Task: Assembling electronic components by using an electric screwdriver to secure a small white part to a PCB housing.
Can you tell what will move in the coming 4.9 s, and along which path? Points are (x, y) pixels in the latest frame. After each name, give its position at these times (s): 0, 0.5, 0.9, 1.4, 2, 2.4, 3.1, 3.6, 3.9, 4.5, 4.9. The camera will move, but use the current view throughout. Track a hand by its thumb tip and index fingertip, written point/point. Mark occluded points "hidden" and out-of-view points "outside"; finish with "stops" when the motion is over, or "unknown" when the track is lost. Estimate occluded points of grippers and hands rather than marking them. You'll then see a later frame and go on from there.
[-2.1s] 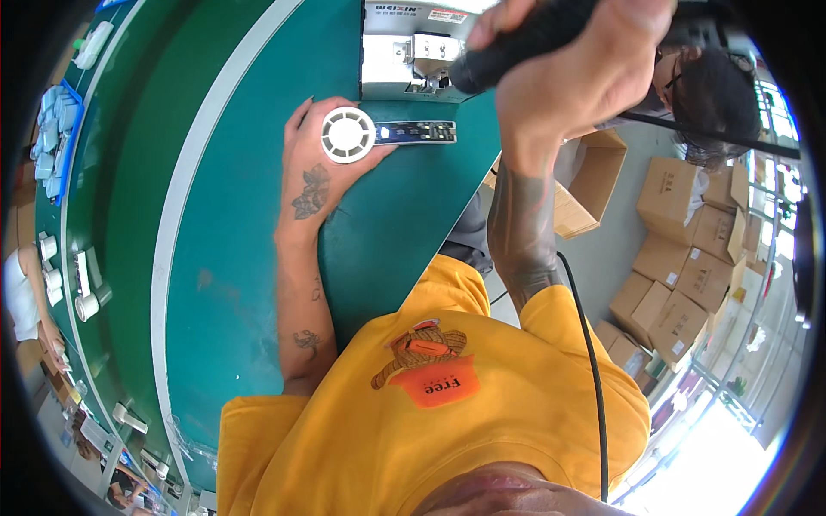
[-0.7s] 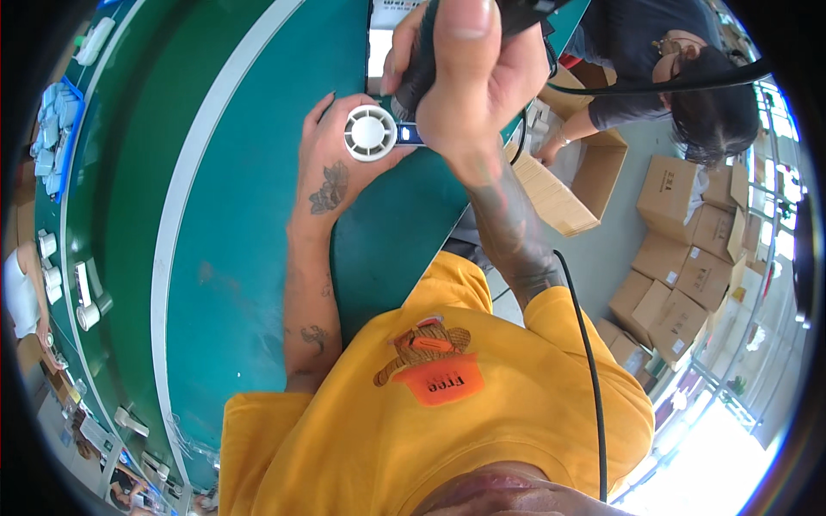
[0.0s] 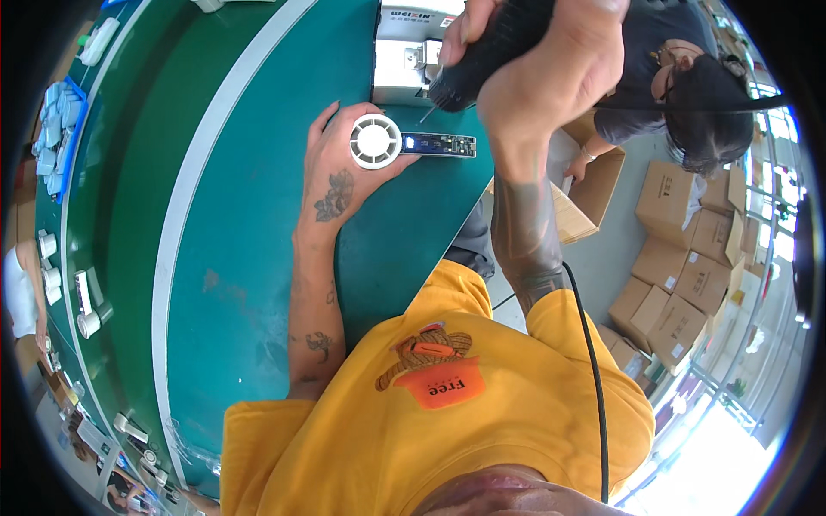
black electric screwdriver: (490, 49) (450, 57) (500, 42) (559, 110) (521, 114) (521, 114) (540, 105) outside outside (543, 32) (552, 44)
white housing with circuit board: (403, 142) (394, 138) (389, 133) (300, 139) (104, 125) (116, 112) stops
white housing with circuit board: hidden hidden hidden outside outside outside (285, 89) (367, 114) stops
left hand: (410, 154)/(380, 117) (409, 155)/(379, 111) (411, 150)/(377, 106) (304, 159)/(257, 130) (103, 144)/(80, 164) (163, 65)/(124, 50) (275, 115)/(238, 74) (371, 139)/(331, 97) unknown
right hand: outside (518, 5)/outside (477, 65)/(450, 12) (620, 99)/(570, 56) (551, 89)/(514, 85) (551, 88)/(515, 83) (580, 97)/(523, 74) unknown

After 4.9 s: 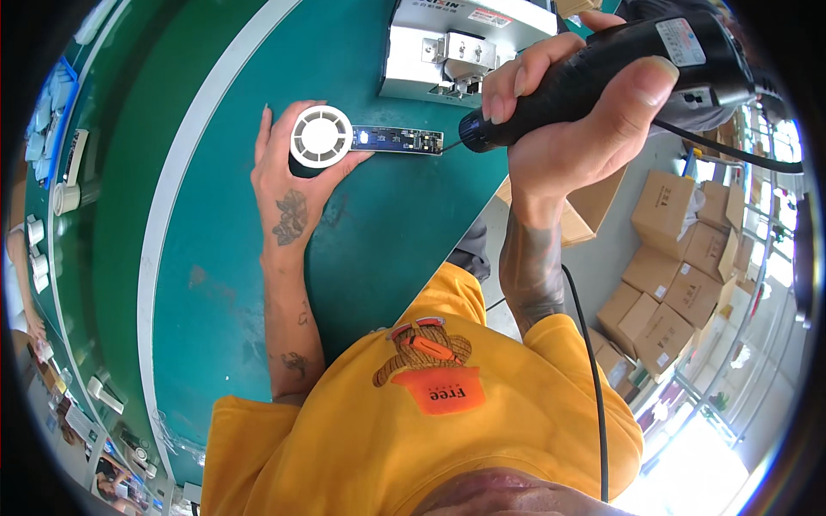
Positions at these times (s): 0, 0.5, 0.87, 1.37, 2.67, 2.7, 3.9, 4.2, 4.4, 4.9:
black electric screwdriver: (594, 80) (599, 113) (625, 96) (549, 54) (552, 73) (556, 73) (629, 75) (519, 40) (539, 45) (492, 57)
white housing with circuit board: (355, 138) (356, 138) (355, 141) (356, 137) (357, 138) (356, 138) (359, 141) (407, 149) stops
left hand: (365, 151)/(319, 105) (365, 147)/(319, 105) (366, 149)/(318, 107) (365, 150)/(316, 105) (361, 152)/(317, 105) (361, 152)/(317, 106) (368, 157)/(321, 111) (408, 164)/(370, 118) stops
right hand: (706, 97)/(592, 12) (673, 152)/(575, 43) unknown

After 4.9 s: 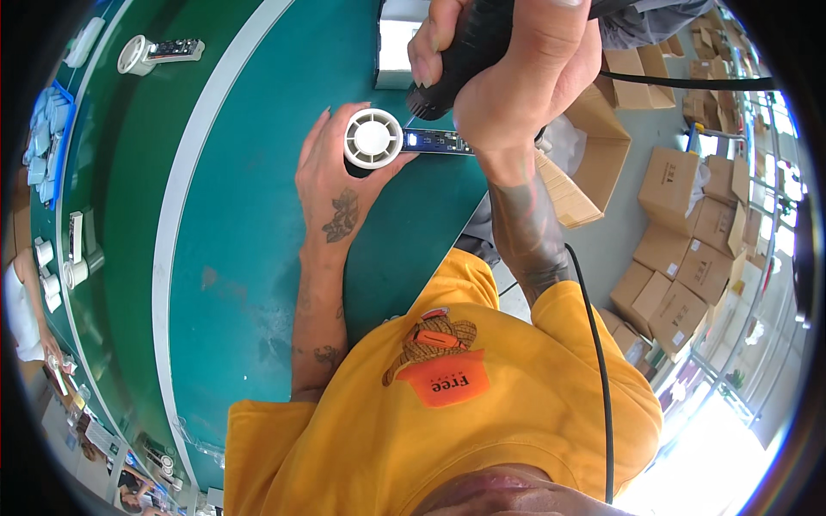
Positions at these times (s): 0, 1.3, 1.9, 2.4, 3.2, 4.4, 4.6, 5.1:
black electric screwdriver: (475, 45) (490, 25) (519, 56) (569, 70) (545, 96) (524, 96) stops
white housing with circuit board: (401, 141) (409, 143) (407, 138) (405, 133) (194, 200) (93, 146) stops
white housing with circuit board: (155, 53) (155, 53) (155, 53) (155, 53) (155, 53) (136, 100) (127, 104) (396, 78)
left hand: (411, 153)/(366, 109) (410, 152)/(368, 113) (418, 151)/(369, 107) (417, 149)/(372, 103) (194, 213)/(150, 209) (134, 113)/(92, 124) (132, 123)/(81, 135) (390, 103)/(275, 85)

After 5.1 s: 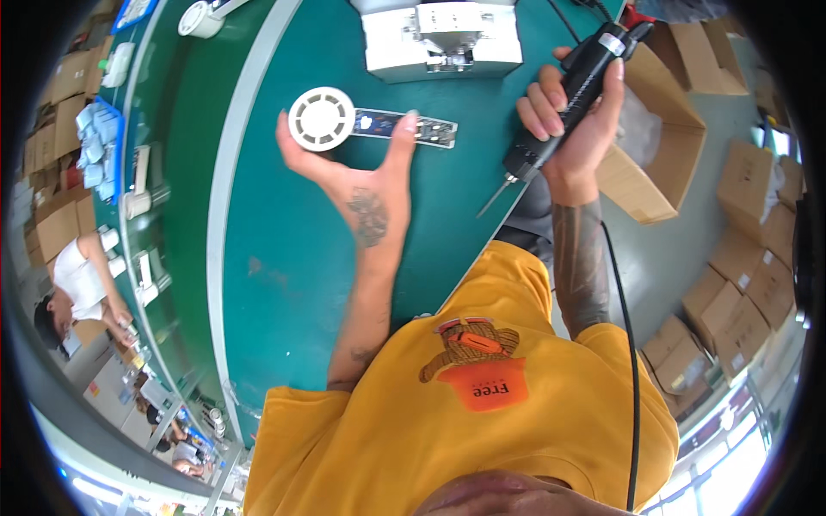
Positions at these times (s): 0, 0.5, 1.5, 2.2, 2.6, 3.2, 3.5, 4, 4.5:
black electric screwdriver: (570, 97) outside (498, 22) (567, 51) outside (486, 7) outside outside outside
white housing with circuit board: (359, 123) (366, 126) (365, 118) (366, 116) (369, 123) (373, 120) (375, 120) (381, 110) (377, 117)
left hand: (409, 118)/(287, 116) (434, 120)/(294, 126) (438, 116)/(300, 115) (441, 116)/(296, 120) (438, 117)/(298, 129) (446, 116)/(304, 120) (447, 116)/(306, 119) (448, 110)/(314, 106) (444, 116)/(308, 118)

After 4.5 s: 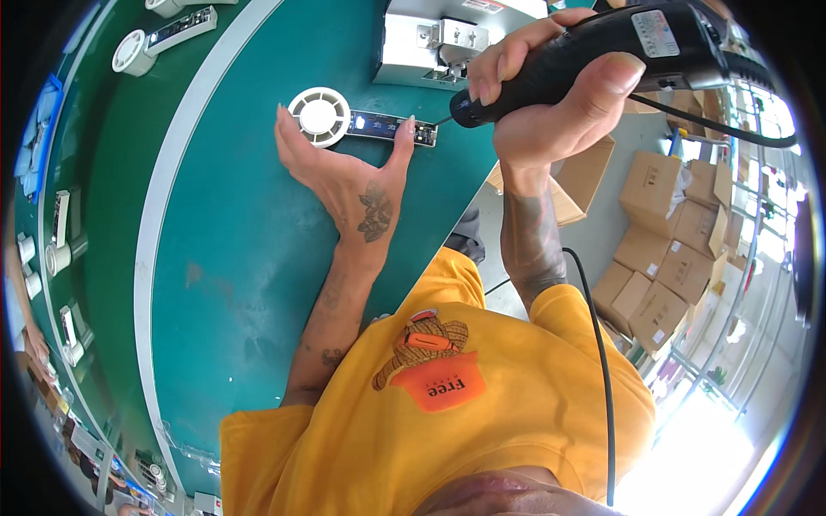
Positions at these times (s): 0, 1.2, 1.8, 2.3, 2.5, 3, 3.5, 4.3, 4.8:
black electric screwdriver: (581, 62) (474, 27) (495, 28) (533, 28) (539, 31) (585, 31) (595, 15) (579, 23) (599, 26)
white housing with circuit board: (354, 123) (414, 111) (424, 102) (433, 95) (442, 93) (459, 85) (475, 85) (484, 76) (487, 66)
left hand: (411, 130)/(280, 113) (458, 132)/(352, 91) (462, 127)/(364, 82) (465, 123)/(372, 74) (472, 123)/(381, 70) (482, 117)/(387, 65) (493, 115)/(400, 60) (503, 114)/(419, 51) (493, 87)/(420, 30)
right hand: (673, 104)/(568, 18) outside outside (614, 10)/outside (623, 13)/outside (664, 40)/outside unknown

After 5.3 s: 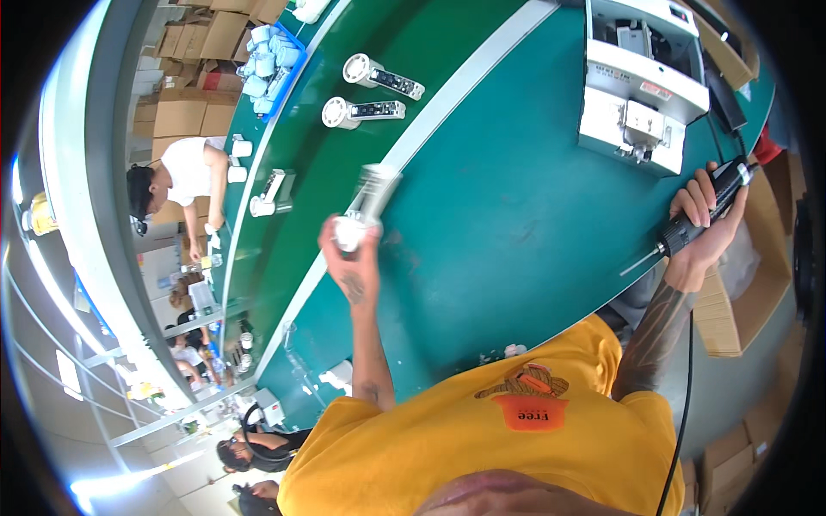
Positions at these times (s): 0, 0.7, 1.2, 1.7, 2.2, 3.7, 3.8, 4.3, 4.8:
black electric screwdriver: (703, 209) (703, 217) (777, 255) (685, 88) (721, 124) (742, 72) (722, 72) (744, 102) (756, 107)
white housing with circuit board: (363, 213) (297, 130) stops
white housing with circuit board: (359, 112) (359, 112) (459, 169) (563, 175) (566, 167) (592, 152) (596, 153) (604, 149) (612, 145)
left hand: (374, 225)/(341, 213) (337, 141)/(294, 110) (453, 178)/(420, 137) (563, 189)/(527, 139) (569, 182)/(533, 132) (591, 170)/(558, 119) (594, 169)/(560, 116) unknown
right hand: (745, 191)/(718, 169) (744, 212)/(711, 178) unknown

